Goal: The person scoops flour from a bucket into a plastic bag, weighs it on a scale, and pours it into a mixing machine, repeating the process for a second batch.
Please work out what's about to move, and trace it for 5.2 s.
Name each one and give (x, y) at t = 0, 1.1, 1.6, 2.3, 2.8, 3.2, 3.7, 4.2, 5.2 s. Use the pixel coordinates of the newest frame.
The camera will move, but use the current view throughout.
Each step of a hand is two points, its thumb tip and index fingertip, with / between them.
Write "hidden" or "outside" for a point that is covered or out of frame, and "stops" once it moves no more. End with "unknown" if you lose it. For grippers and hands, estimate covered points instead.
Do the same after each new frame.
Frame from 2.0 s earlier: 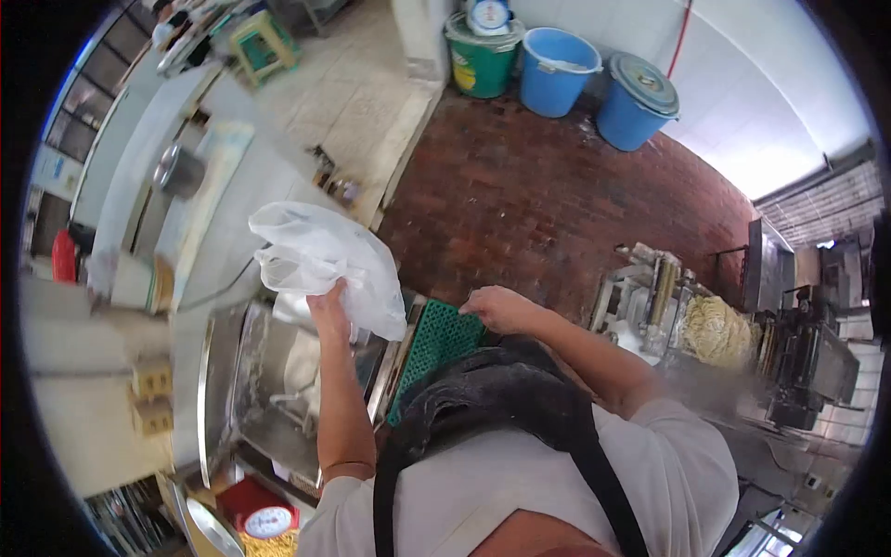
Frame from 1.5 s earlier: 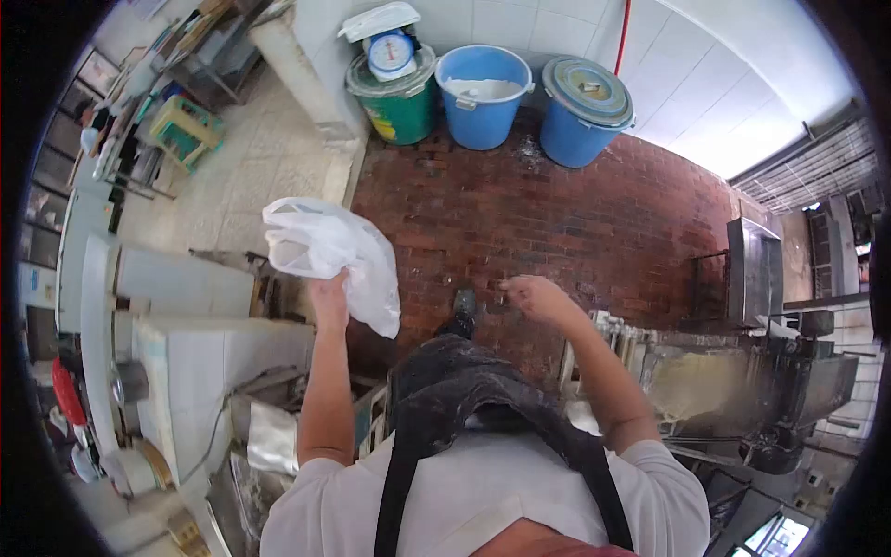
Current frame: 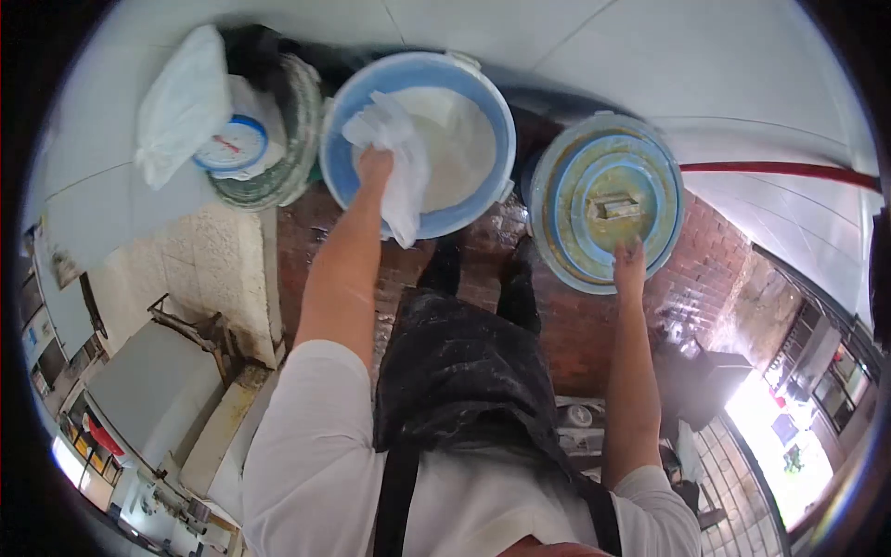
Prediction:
white translucent plastic bag: (394, 160) (401, 189) (287, 284) (379, 236) (555, 217) (435, 250) (366, 223) (578, 264) (631, 225)
cream plastic flour scoop: hidden (448, 161) (310, 179) (430, 159) (606, 182) (506, 181) (410, 146) (668, 197) (688, 234)
stained blue-grey bucket lid: (608, 205) (608, 217) (472, 139) (545, 148) (545, 148) (545, 148) hidden hidden hidden
green bucket lid: hidden hidden (610, 196) (610, 206) (629, 213) (592, 193) (519, 153) stops
left hand: (385, 143)/(384, 143) (389, 177)/(385, 173) (293, 255)/(285, 243) (390, 204)/(394, 195) (567, 185)/(568, 183) (450, 200)/(447, 190) (376, 188)/(370, 179) (601, 263)/(601, 249) (615, 251)/(619, 211)
right hand: (616, 240)/(630, 230) (620, 227)/(638, 218) (465, 164)/(478, 133) (636, 265)/(632, 268) (675, 223)/(681, 228) (648, 217)/(652, 212) (570, 239)/(572, 221) (654, 243)/(650, 231) (654, 233)/(659, 224)

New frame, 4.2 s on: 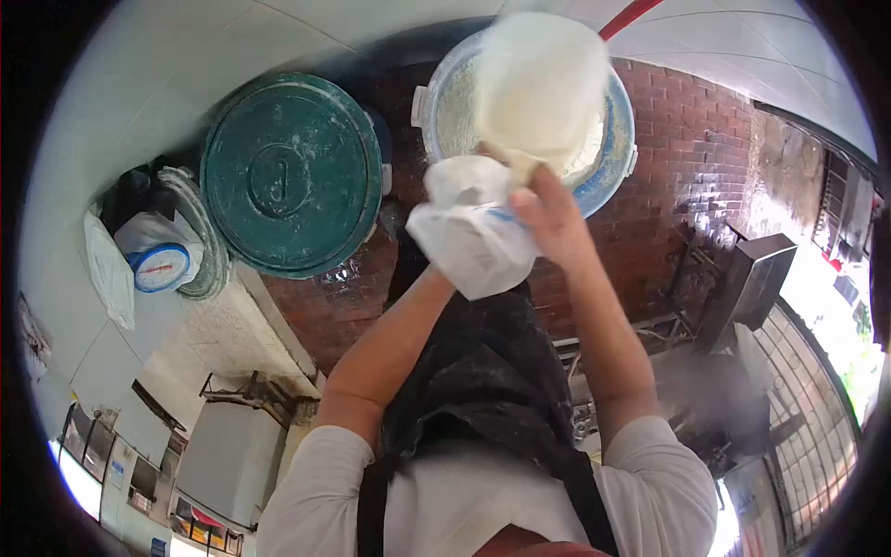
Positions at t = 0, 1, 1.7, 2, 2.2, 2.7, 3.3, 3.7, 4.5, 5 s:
white translucent plastic bag: (471, 234) (515, 156) (539, 74) (515, 98) (489, 120) (493, 96) (437, 82) (438, 76) (530, 87) (720, 216)
cream plastic flour scoop: (540, 95) (622, 126) (622, 126) (622, 126) (622, 126) (609, 121) (591, 160) (490, 111) (647, 187) (623, 197)
left hand: (501, 220)/(500, 200) (505, 201)/(492, 144) (519, 86)/(507, 72) (479, 159)/(462, 141) (440, 158)/(442, 141) (390, 127)/(401, 129) (292, 79)/(323, 82) (317, 74)/(332, 76) (485, 77)/(490, 85) (737, 262)/(727, 244)
right hand: (517, 185)/(521, 162) (556, 151)/(561, 134) (560, 141)/(541, 121) (522, 147)/(511, 126) (518, 127)/(511, 83) (615, 142)/(628, 148) (563, 173)/(580, 169) (521, 144)/(538, 143) (643, 211)/(655, 193) (643, 249)/(650, 230)

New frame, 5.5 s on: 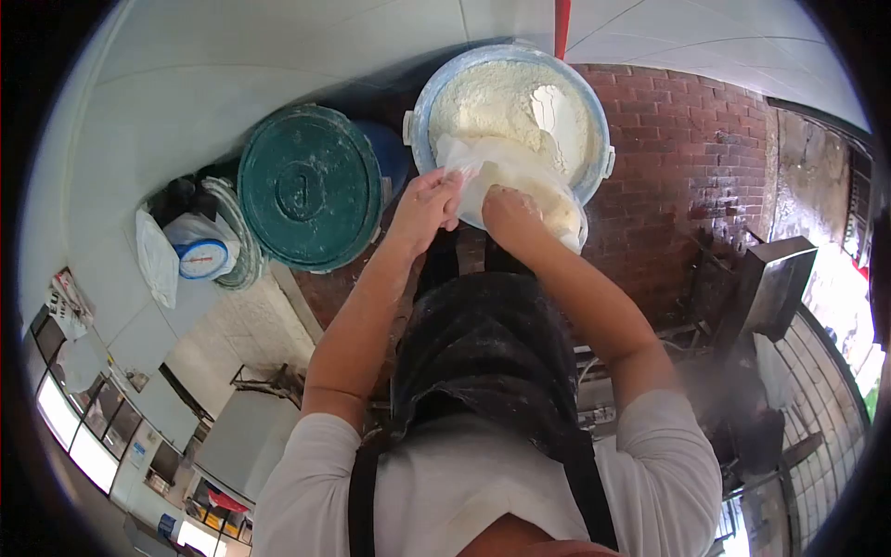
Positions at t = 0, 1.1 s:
white translucent plastic bag: (508, 181) (471, 166)
cream plastic flour scoop: (536, 202) (522, 114)
left hand: (457, 172)/(468, 177) (450, 197)/(467, 177)
right hand: (494, 210)/(496, 210) (529, 117)/(541, 113)

